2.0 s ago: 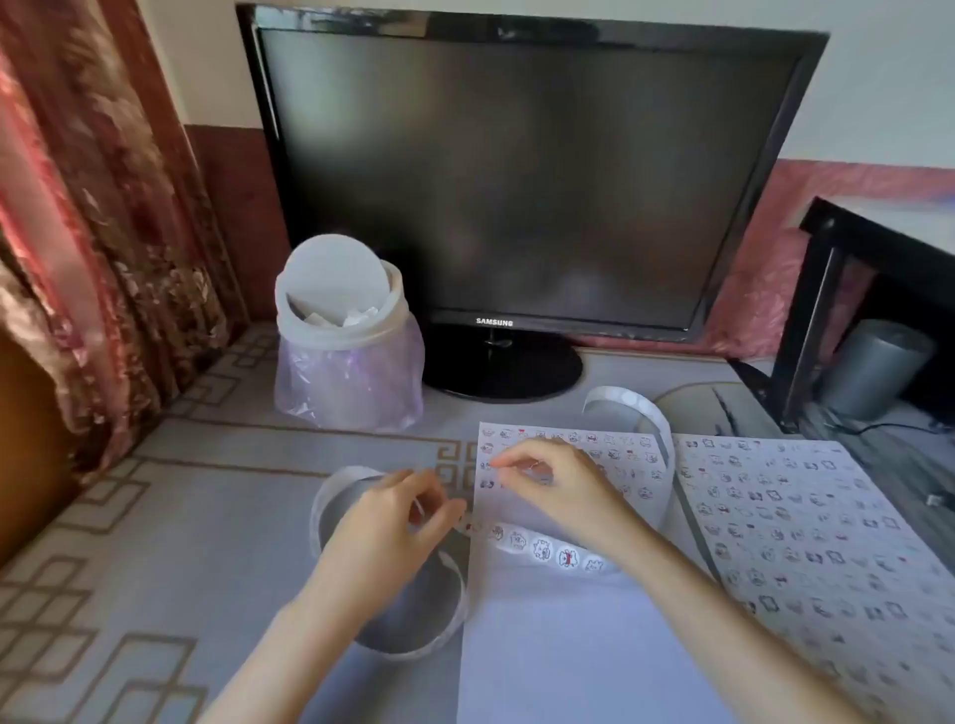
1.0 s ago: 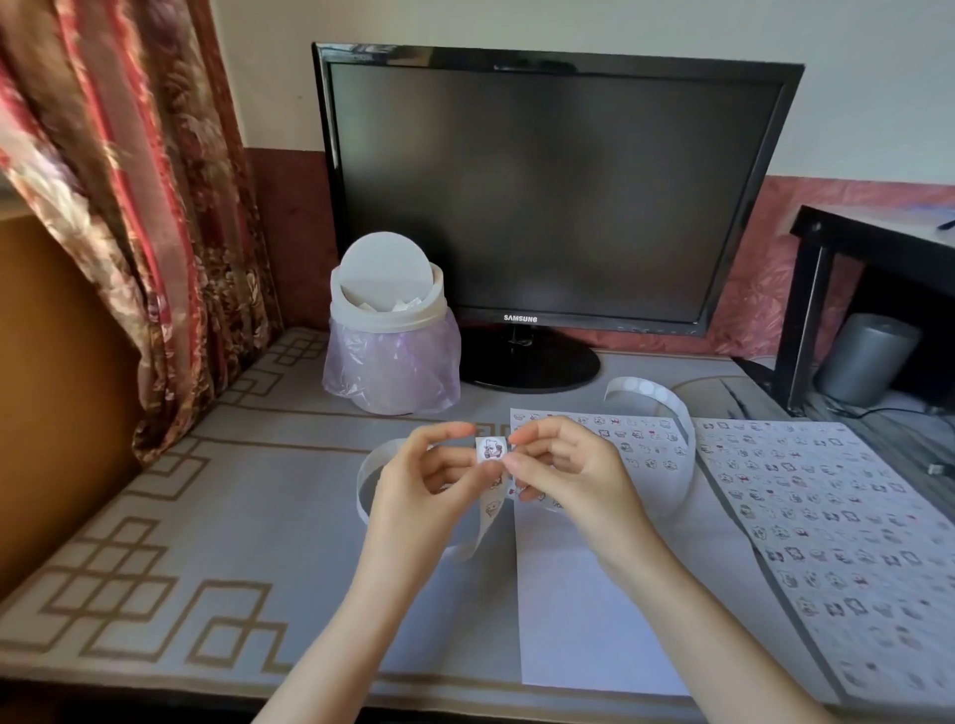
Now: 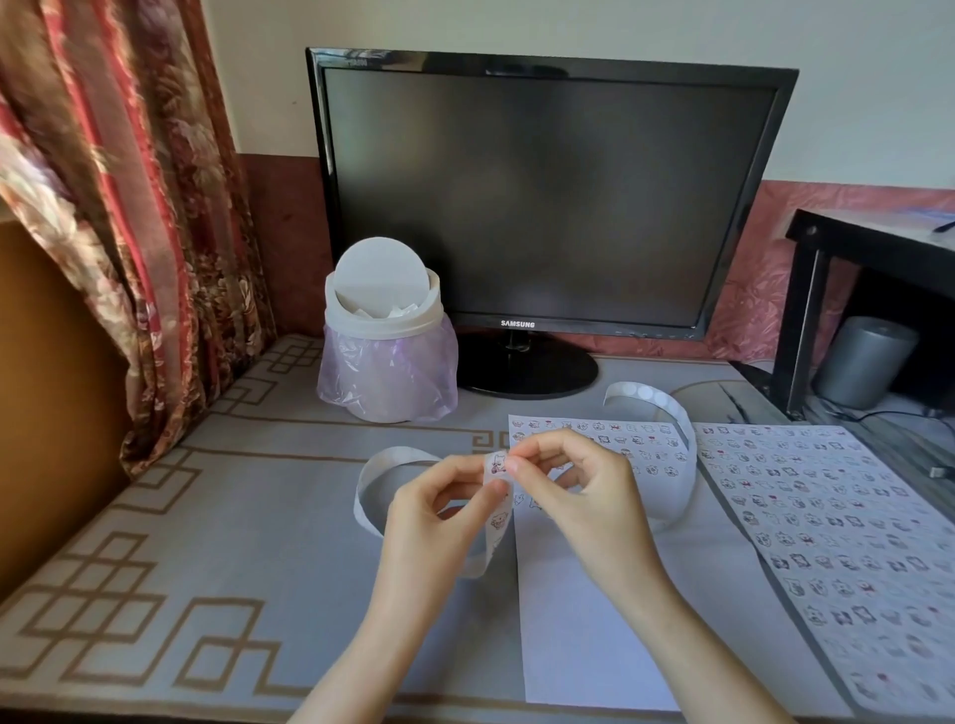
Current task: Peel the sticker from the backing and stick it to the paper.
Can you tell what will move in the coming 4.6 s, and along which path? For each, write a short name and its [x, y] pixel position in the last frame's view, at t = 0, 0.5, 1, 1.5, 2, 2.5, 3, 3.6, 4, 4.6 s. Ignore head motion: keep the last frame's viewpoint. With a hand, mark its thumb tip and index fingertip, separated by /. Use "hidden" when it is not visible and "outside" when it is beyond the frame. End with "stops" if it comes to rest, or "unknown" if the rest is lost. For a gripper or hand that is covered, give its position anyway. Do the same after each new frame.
long white sticker backing strip: [376, 463] [380, 461] [381, 462] [381, 465] [391, 461] [383, 463] [390, 457] [379, 447] [322, 488] [320, 497]
round cartoon sticker: [497, 466] [507, 464] [508, 467] [528, 461] [549, 459] [570, 461] [628, 430] [676, 435] [696, 460] [692, 467]
left hand: [502, 481]/[511, 470] [510, 480]/[519, 469] [515, 478]/[523, 469] [525, 471]/[530, 473] [543, 475]/[546, 481] [524, 462]/[522, 476] [574, 461]/[566, 475] [567, 492]/[555, 505] [513, 451]/[514, 468] [515, 457]/[515, 471]
right hand: [508, 461]/[507, 461] [515, 462]/[517, 464] [511, 463]/[515, 469] [533, 459]/[536, 463] [553, 452]/[551, 457] [574, 460]/[572, 469] [633, 434]/[630, 426] [677, 432]/[672, 432] [701, 459]/[693, 457] [692, 465]/[686, 460]

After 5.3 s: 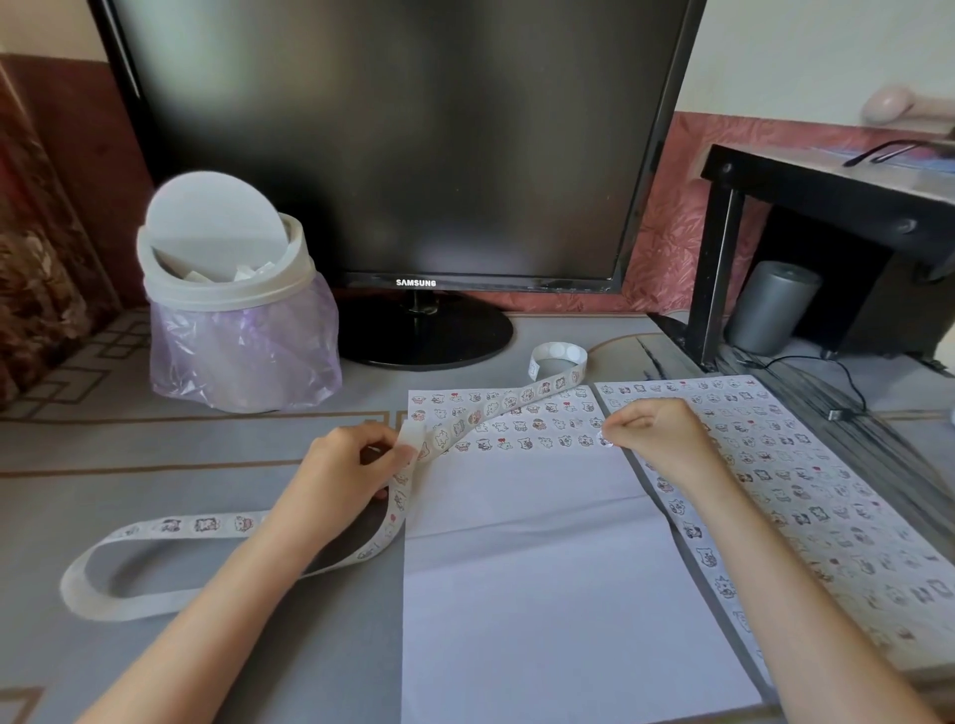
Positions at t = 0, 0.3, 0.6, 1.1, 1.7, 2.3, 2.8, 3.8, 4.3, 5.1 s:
long white sticker backing strip: [127, 533] [126, 532] [124, 533] [125, 534] [94, 559] [106, 544] [105, 541] [108, 531] [110, 506] [114, 504]
round cartoon sticker: hidden hidden hidden hidden [380, 442] [378, 422] [380, 415] [430, 424] [418, 458] [416, 467]
left hand: [409, 444]/[411, 457] [409, 444]/[410, 456] [408, 445]/[412, 458] [408, 445]/[412, 458] [388, 409]/[395, 429] [378, 394]/[387, 401] [387, 404]/[392, 403] [406, 425]/[414, 449] [377, 412]/[390, 435] [378, 415]/[393, 436]
right hand: [603, 432]/[599, 429] [601, 433]/[607, 424] [604, 426]/[611, 421] [616, 427]/[612, 424] [403, 414]/[408, 408] [385, 393]/[385, 391] [388, 403]/[388, 400] [443, 425]/[442, 423] [426, 455]/[424, 454] [428, 463]/[424, 458]

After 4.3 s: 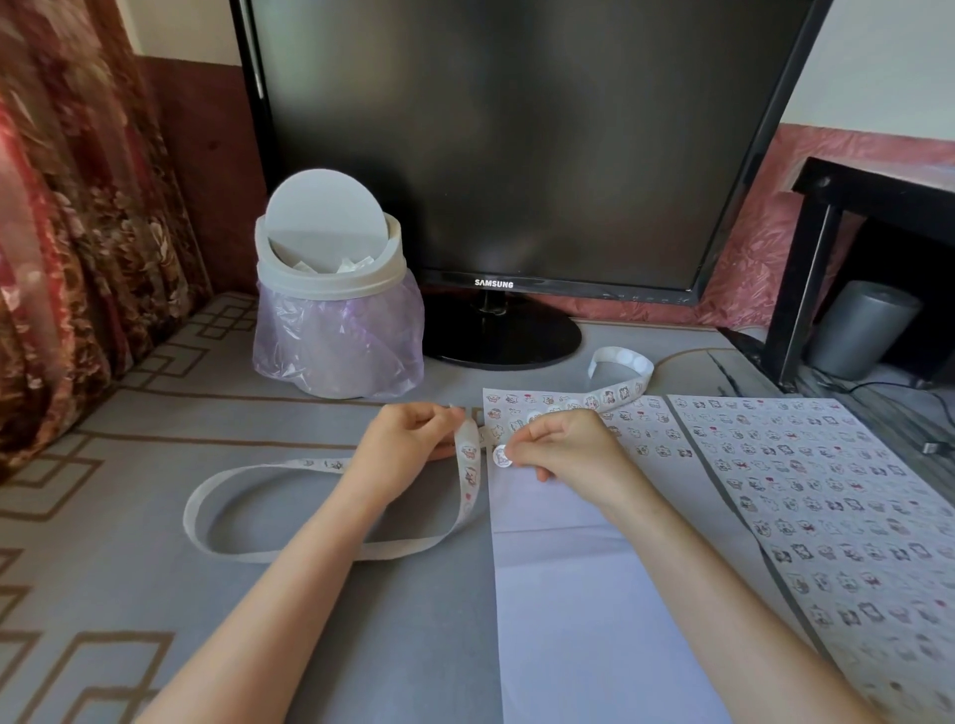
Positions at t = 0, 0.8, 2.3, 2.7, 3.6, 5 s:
long white sticker backing strip: [224, 475] [227, 473] [226, 474] [229, 473] [244, 469] [242, 467]
round cartoon sticker: hidden hidden hidden [469, 443] [486, 432] [484, 429]
left hand: [460, 408]/[470, 431] [461, 411]/[474, 432] [463, 410]/[477, 431] [460, 397]/[470, 426] [484, 408]/[490, 425] [482, 407]/[494, 423]
right hand: [506, 453]/[505, 452] [506, 462]/[504, 456] [504, 454]/[512, 447] [510, 438]/[512, 437] [488, 423]/[492, 416] [491, 427]/[493, 428]

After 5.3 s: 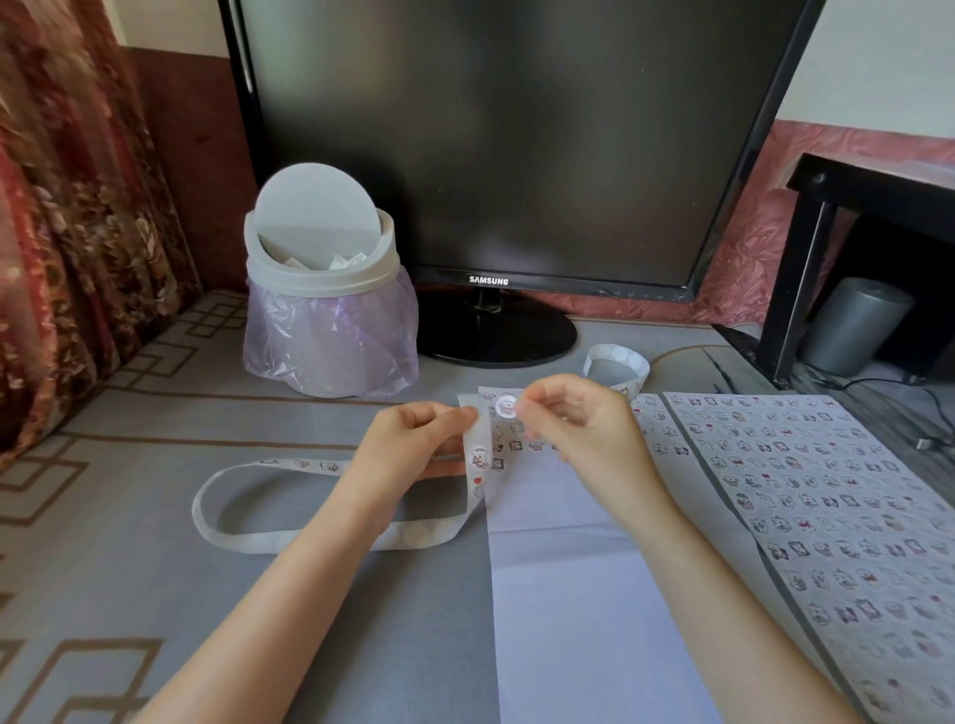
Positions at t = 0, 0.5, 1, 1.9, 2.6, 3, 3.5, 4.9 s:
long white sticker backing strip: [231, 469] [227, 467] [225, 466] [222, 465] [222, 465] [222, 464] [220, 466] [248, 457]
round cartoon sticker: [506, 406] [529, 453] [520, 458] stops
left hand: [473, 411]/[481, 428] [471, 425]/[477, 442] [474, 428]/[476, 447] [483, 430]/[476, 454] [484, 429]/[479, 453] [484, 428]/[479, 454] [482, 427]/[480, 453] [489, 413]/[494, 430]
right hand: [514, 406]/[515, 407] [535, 448]/[525, 440] [520, 449]/[516, 446] [518, 450]/[514, 450] [527, 448]/[524, 439] [526, 448]/[527, 444] [530, 445]/[525, 440] [494, 432]/[499, 425]

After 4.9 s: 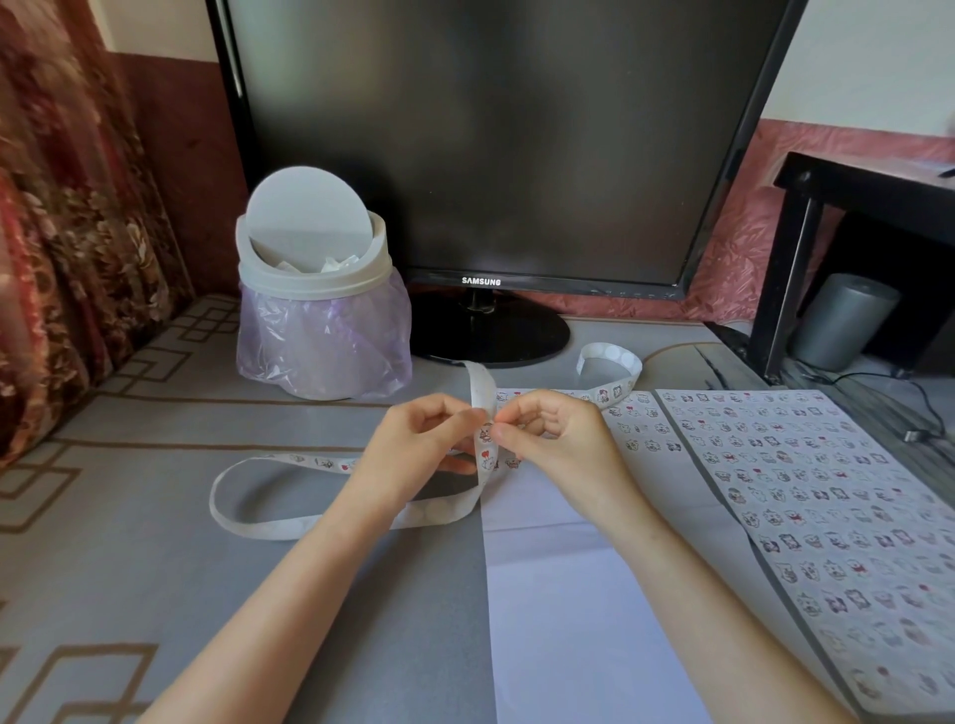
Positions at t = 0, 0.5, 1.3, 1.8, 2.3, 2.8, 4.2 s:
round cartoon sticker: [486, 433] [482, 426] [538, 453] [535, 460] stops
left hand: [482, 412]/[487, 430] [472, 417]/[482, 430] [477, 437]/[480, 454] [476, 438]/[482, 453] [477, 438]/[481, 454] stops
right hand: [488, 431]/[492, 424] [489, 422]/[494, 424] [541, 451]/[541, 448] [539, 452]/[539, 452] [539, 454]/[538, 452] [538, 452]/[537, 450] [530, 449]/[553, 441]

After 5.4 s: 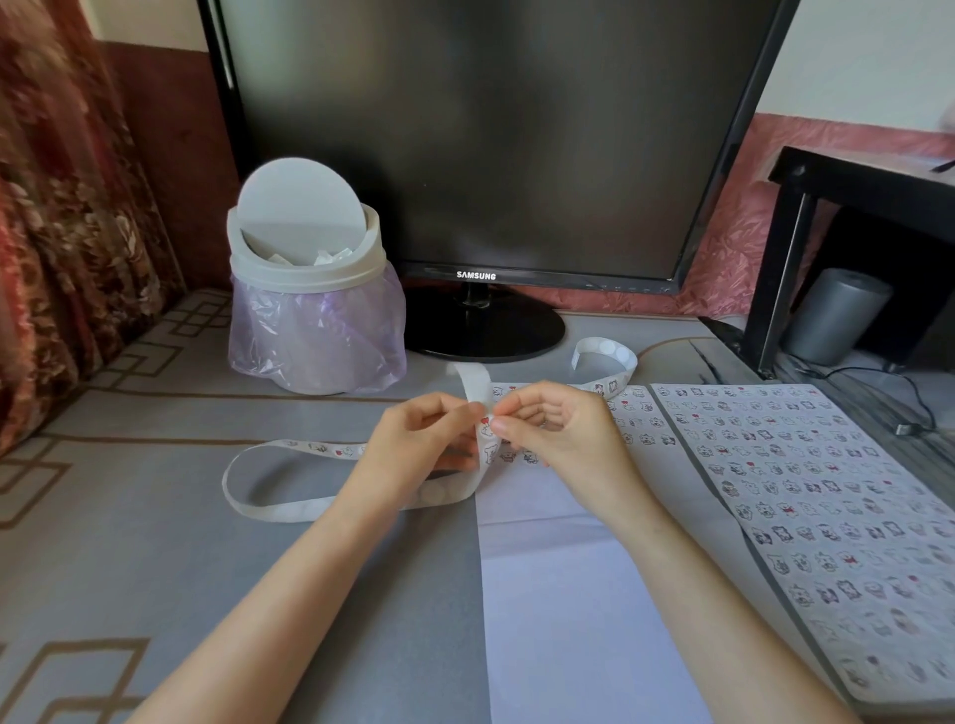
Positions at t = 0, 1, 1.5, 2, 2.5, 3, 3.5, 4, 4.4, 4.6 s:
round cartoon sticker: [486, 425] [545, 425] [553, 450] stops
left hand: [481, 405]/[485, 424] [473, 426]/[475, 444] [477, 431]/[483, 452] [477, 431]/[483, 451] [478, 432]/[484, 451] [483, 433]/[486, 454] [484, 433]/[486, 453] [484, 432]/[486, 456] [479, 420]/[483, 444] [470, 399]/[478, 429]
right hand: [489, 423]/[492, 414] [546, 419]/[547, 418] [554, 441]/[556, 444] [552, 446]/[553, 448] [553, 447]/[553, 451] [543, 448]/[561, 436] [543, 437]/[568, 439] [549, 449]/[568, 441] [571, 402]/[573, 409] [523, 413]/[521, 418]

